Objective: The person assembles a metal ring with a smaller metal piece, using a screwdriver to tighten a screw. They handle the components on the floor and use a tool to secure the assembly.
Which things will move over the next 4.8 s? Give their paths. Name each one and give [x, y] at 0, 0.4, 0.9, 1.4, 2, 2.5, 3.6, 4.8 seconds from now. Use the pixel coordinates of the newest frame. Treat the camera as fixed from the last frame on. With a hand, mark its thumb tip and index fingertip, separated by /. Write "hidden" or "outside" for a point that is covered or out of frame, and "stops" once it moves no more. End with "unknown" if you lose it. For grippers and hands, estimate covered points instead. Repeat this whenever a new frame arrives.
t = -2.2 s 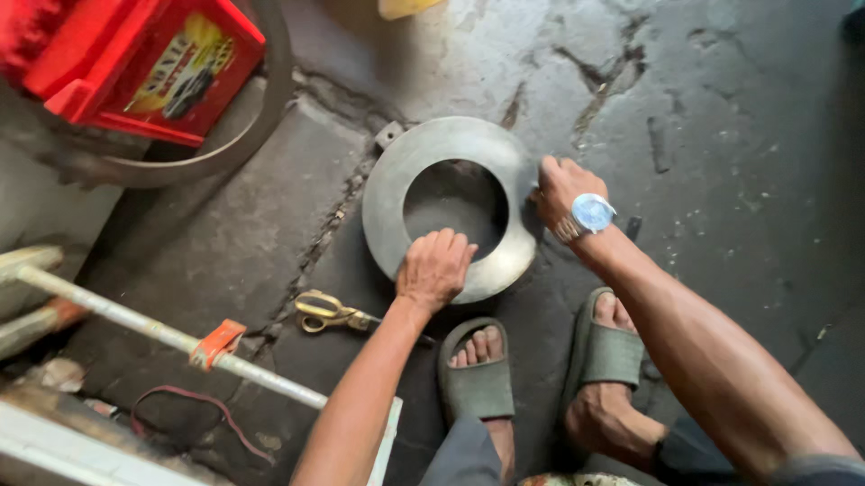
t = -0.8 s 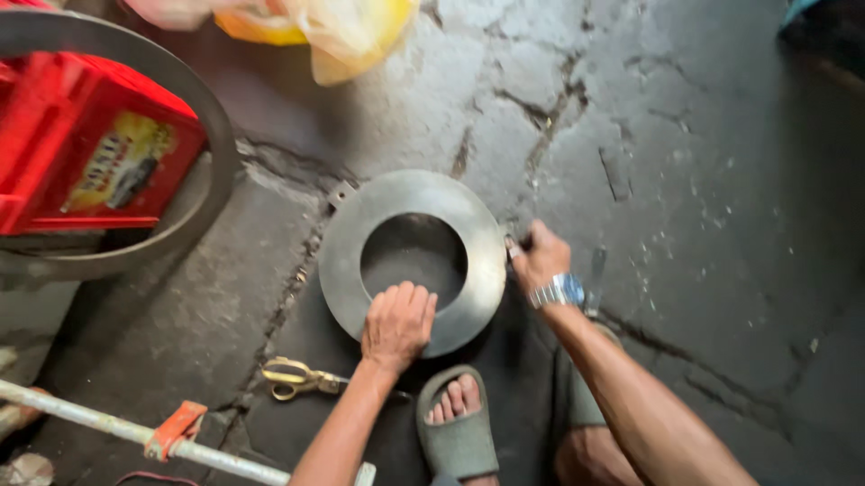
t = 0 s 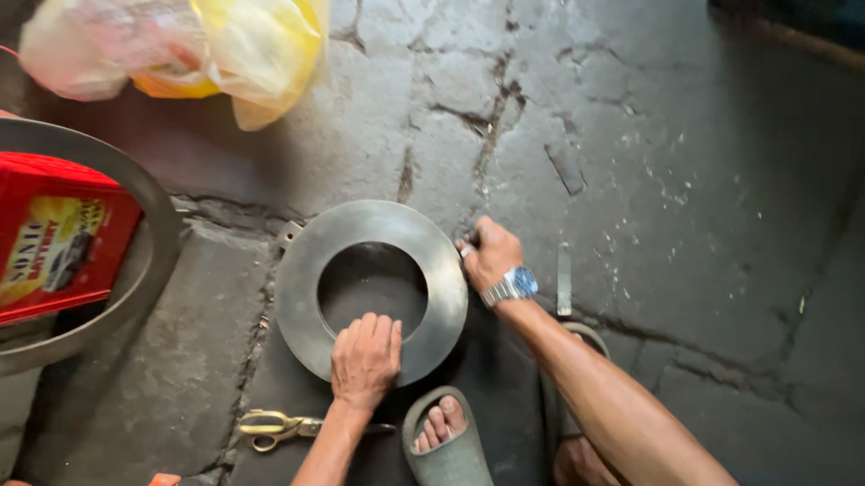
small folded dark sandpaper: [472, 240] [497, 247] [484, 262] [481, 255] [484, 264] [476, 247] [480, 259] [486, 263]
right hand: [464, 252]/[480, 249] [483, 247]/[496, 244] [472, 255]/[481, 257] [463, 251]/[482, 262] [463, 242]/[482, 252] [461, 245]/[480, 253] [462, 248]/[482, 256] [465, 241]/[482, 249]

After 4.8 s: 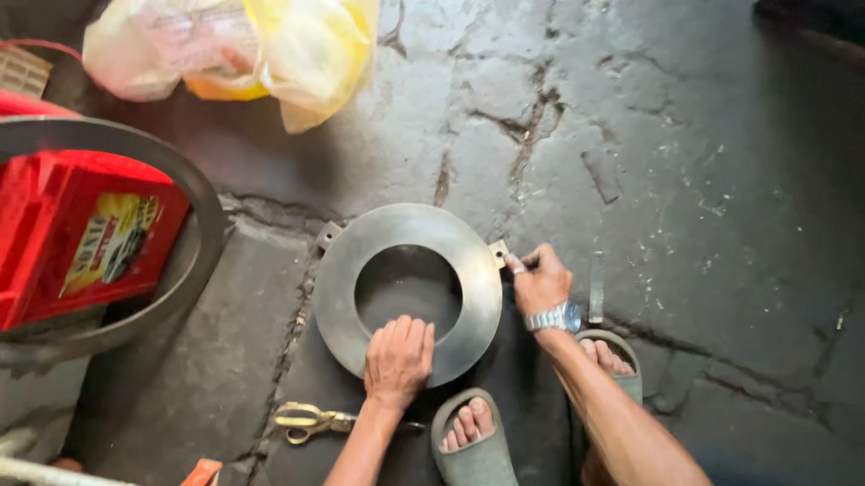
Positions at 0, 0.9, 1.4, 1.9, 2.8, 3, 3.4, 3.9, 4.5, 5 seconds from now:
thick grey metal ring with lugs: [407, 296] [407, 288] [400, 285] [402, 290] [406, 294] [404, 288] [405, 289] [404, 286] [397, 278] [441, 354]
small folded dark sandpaper: [527, 262] [526, 254] [514, 235] [514, 249] [522, 261] [516, 245] [520, 253] [514, 252] [592, 271] [641, 288]
left hand: [432, 318]/[420, 330] [431, 315]/[418, 328] [428, 323]/[416, 335] [429, 321]/[417, 333] [430, 318]/[418, 332] [430, 321]/[417, 334] [431, 316]/[418, 329] [431, 317]/[418, 329] [452, 313]/[424, 337] [433, 300]/[460, 344]
right hand: [505, 238]/[523, 247] [505, 231]/[524, 240] [505, 242]/[524, 246] [502, 240]/[521, 244] [503, 239]/[522, 244] [501, 241]/[524, 246] [500, 231]/[520, 239] [503, 245]/[520, 248] [613, 264]/[594, 255] [679, 271]/[640, 258]

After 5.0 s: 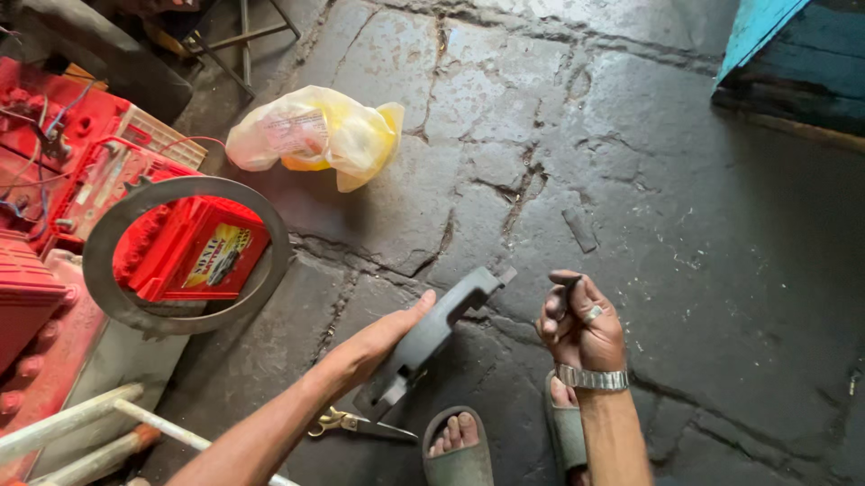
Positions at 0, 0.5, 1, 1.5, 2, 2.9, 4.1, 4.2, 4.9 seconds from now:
thick grey metal ring with lugs: [430, 337] [416, 356] [431, 366] [434, 357] [427, 363] [419, 368] [437, 362] [428, 361] [436, 355]
small folded dark sandpaper: [565, 296] [470, 321] [444, 366] [455, 361] [437, 378] [428, 374] [465, 327] [430, 379] [475, 299]
left hand: [428, 294]/[445, 337] [428, 307]/[444, 351] [435, 312]/[449, 367] [427, 331]/[441, 347] [408, 323]/[429, 357] [408, 327]/[433, 355] [420, 328]/[431, 355] [412, 320]/[434, 337] [417, 326]/[430, 349]
right hand: [587, 284]/[562, 275] [494, 317]/[485, 298] [432, 370]/[426, 352] [478, 396]/[435, 357] [451, 373]/[417, 351] [449, 385]/[417, 369] [479, 336]/[452, 315] [453, 372]/[422, 358] [498, 311]/[467, 287]

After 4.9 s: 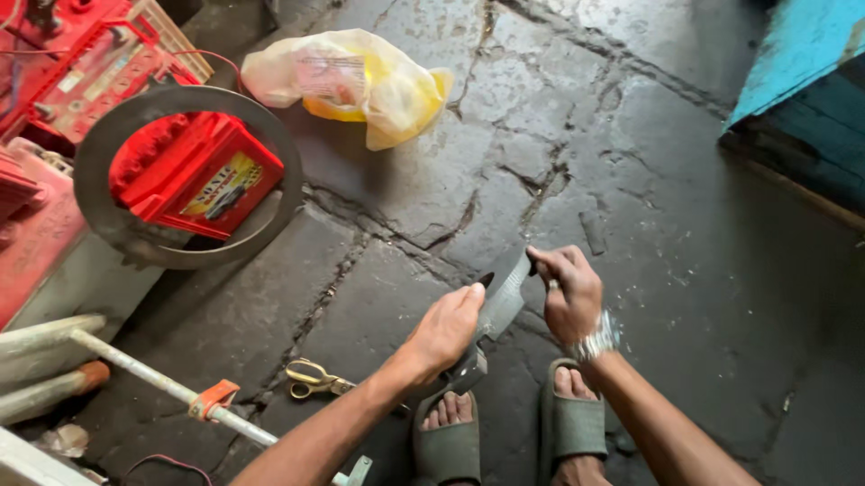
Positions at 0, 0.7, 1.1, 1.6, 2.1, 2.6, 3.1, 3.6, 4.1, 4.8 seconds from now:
small folded dark sandpaper: [535, 266] [533, 274] [534, 265] [532, 265] [539, 266] [527, 284] [534, 279] [533, 269] [537, 267] [504, 327]
right hand: [554, 280]/[530, 253] [553, 288]/[526, 262] [557, 289]/[528, 255] [550, 282]/[532, 257] [562, 295]/[534, 254] [552, 291]/[523, 262] [564, 290]/[530, 253] [563, 282]/[533, 252] [553, 282]/[533, 257] [524, 324]/[498, 301]

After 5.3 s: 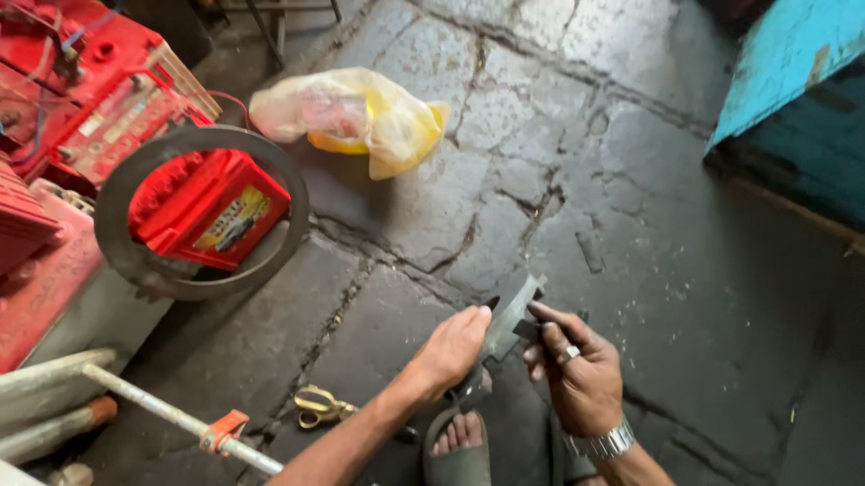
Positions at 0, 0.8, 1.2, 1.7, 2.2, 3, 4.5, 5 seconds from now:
small folded dark sandpaper: [528, 329] [518, 333] [513, 331] [518, 327] [522, 323] [539, 326] [543, 329] [545, 339]
right hand: [546, 333]/[531, 315] [533, 339]/[512, 330] [543, 375]/[508, 335] [545, 380]/[511, 331] [550, 368]/[522, 323] [552, 338]/[527, 293] [554, 323]/[533, 277] [556, 331]/[537, 283]

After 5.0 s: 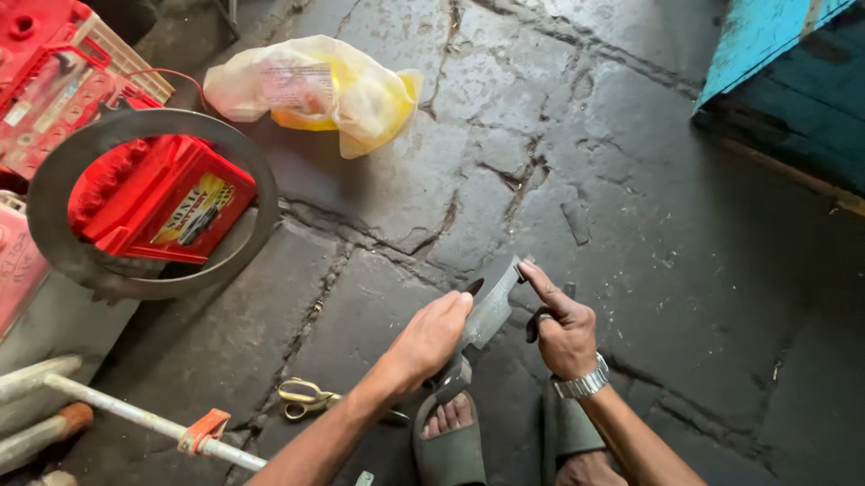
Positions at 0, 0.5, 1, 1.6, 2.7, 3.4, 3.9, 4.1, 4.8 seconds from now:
small folded dark sandpaper: [532, 324] [529, 327] [530, 321] [535, 323] [537, 323] [533, 312] [535, 322] [529, 323] [509, 321]
left hand: [462, 303]/[461, 329] [473, 327]/[477, 305] [464, 297]/[464, 316] [464, 303]/[466, 318] [462, 299]/[463, 319] [462, 303]/[463, 320] [464, 304]/[466, 323] [462, 301]/[464, 323] [473, 303]/[478, 321]
right hand: [543, 315]/[521, 266] [543, 316]/[524, 268] [547, 309]/[526, 262] [550, 313]/[530, 266] [550, 312]/[529, 266] [545, 316]/[518, 267] [546, 313]/[522, 265] [546, 315]/[524, 268] [535, 339]/[503, 305]

